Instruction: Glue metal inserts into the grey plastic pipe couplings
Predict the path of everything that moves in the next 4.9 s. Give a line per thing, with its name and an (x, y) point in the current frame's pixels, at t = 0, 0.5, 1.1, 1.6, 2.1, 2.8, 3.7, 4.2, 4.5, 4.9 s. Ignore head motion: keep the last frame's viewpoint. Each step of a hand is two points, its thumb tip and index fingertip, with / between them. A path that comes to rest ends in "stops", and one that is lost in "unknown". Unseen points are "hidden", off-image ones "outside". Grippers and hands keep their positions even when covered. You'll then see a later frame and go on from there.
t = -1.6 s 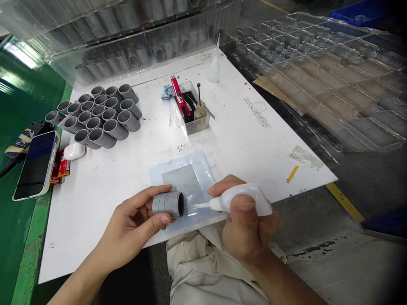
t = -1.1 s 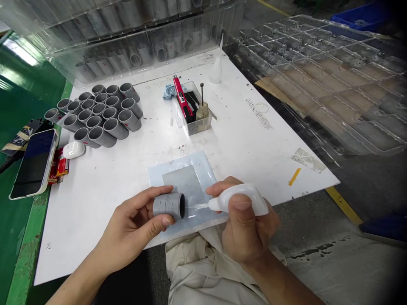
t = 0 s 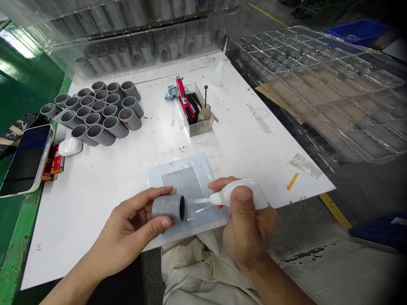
white glue bottle with long nozzle: (242, 194) (244, 194) (257, 207) (246, 205) (243, 203) (250, 197) (244, 196) (242, 199) (242, 200) (247, 196)
left hand: (173, 214)/(172, 190) (174, 215)/(172, 191) (171, 222)/(164, 203) (172, 224)/(169, 203) (173, 225)/(170, 202) (169, 228)/(165, 212) (169, 228)/(170, 203) (169, 227)/(170, 204) (170, 226)/(171, 201) (171, 227)/(172, 198)
right hand: (239, 186)/(212, 190) (244, 185)/(214, 184) (264, 204)/(225, 197) (238, 202)/(217, 196) (238, 198)/(215, 196) (258, 187)/(221, 194) (243, 188)/(214, 189) (240, 191)/(213, 195) (239, 194)/(214, 199) (248, 188)/(217, 191)

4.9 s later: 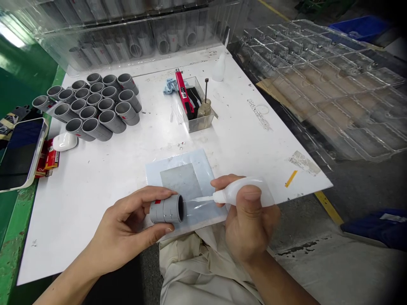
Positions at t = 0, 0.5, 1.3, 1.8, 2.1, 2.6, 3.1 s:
white glue bottle with long nozzle: (247, 192) (245, 193) (245, 192) (246, 189) (241, 189) stops
left hand: (169, 223)/(170, 194) (168, 224)/(171, 198) (169, 225)/(173, 202) (165, 220)/(165, 216) stops
right hand: (248, 184)/(216, 187) (242, 184)/(214, 186) (247, 183)/(216, 192) (245, 178)/(215, 189) (238, 180)/(210, 192) (239, 177)/(210, 184) (240, 177)/(212, 184)

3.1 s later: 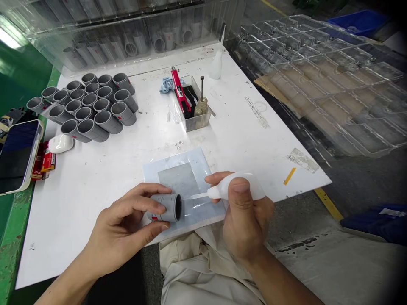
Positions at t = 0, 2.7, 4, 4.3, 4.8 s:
grey plastic pipe coupling: (165, 208) (163, 200) (158, 200) stops
white glue bottle with long nozzle: (238, 186) (219, 95) stops
metal insert with grey cap: hidden (241, 158) (180, 198) (179, 198) (176, 199)
left hand: (164, 221)/(164, 215) (161, 210)/(163, 193) (161, 212)/(159, 193) stops
right hand: (237, 176)/(209, 184) (252, 160)/(237, 158) (189, 201)/(181, 193) (189, 204)/(180, 196) (186, 205)/(177, 198)

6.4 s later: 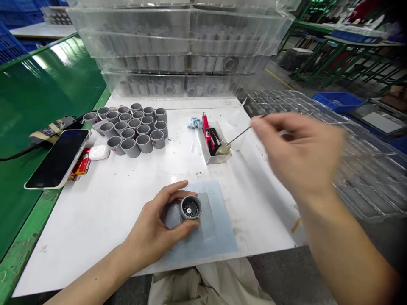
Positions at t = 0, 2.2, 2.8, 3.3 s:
grey plastic pipe coupling: (190, 209) (198, 221) (198, 221) (196, 215)
thin dark applicator stick: (245, 131) hidden (215, 207) (251, 133)
left hand: (193, 219)/(188, 183) (195, 231)/(198, 192) (195, 231)/(198, 190) (193, 224)/(191, 186)

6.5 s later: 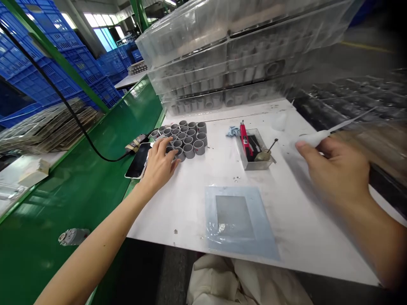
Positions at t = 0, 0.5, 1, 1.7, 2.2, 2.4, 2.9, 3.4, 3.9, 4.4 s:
white glue bottle with long nozzle: (308, 142) (339, 135) (345, 237) (305, 259) (295, 246) (294, 245) (297, 243) (295, 239) (314, 247) (303, 247)
grey plastic pipe coupling: (179, 154) (209, 205) (222, 221) (219, 219) (220, 220) (220, 220) (220, 219) (219, 220) (218, 218) (221, 222)
left hand: (180, 158)/(180, 156) (206, 214)/(209, 193) (222, 224)/(223, 208) (223, 228)/(225, 207) (222, 224)/(226, 208) (221, 223)/(225, 207) (222, 221)/(223, 207) (221, 223)/(223, 207) (221, 221)/(222, 206) (219, 231)/(221, 225)
right hand: (297, 147)/(304, 155) (326, 135)/(333, 122) (309, 223)/(323, 205) (291, 250)/(276, 235) (287, 238)/(267, 231) (288, 237)/(267, 229) (291, 236)/(270, 229) (289, 229)/(269, 224) (320, 243)/(281, 227) (297, 239)/(274, 226)

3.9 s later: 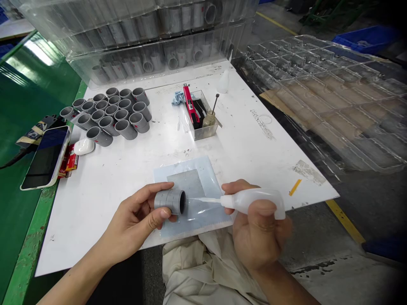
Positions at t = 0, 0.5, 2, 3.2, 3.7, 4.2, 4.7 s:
white glue bottle with long nozzle: (256, 202) (247, 206) (242, 202) (252, 197) (246, 194) (243, 195) (240, 197)
left hand: (170, 206)/(173, 186) (171, 217)/(170, 211) (171, 218)/(171, 210) (172, 218)/(173, 194) (171, 219)/(174, 203) stops
right hand: (261, 199)/(227, 193) (242, 202)/(221, 195) (237, 197)/(218, 196) (256, 187)/(226, 193) (246, 186)/(219, 188) (240, 188)/(217, 189) (236, 189)/(217, 192)

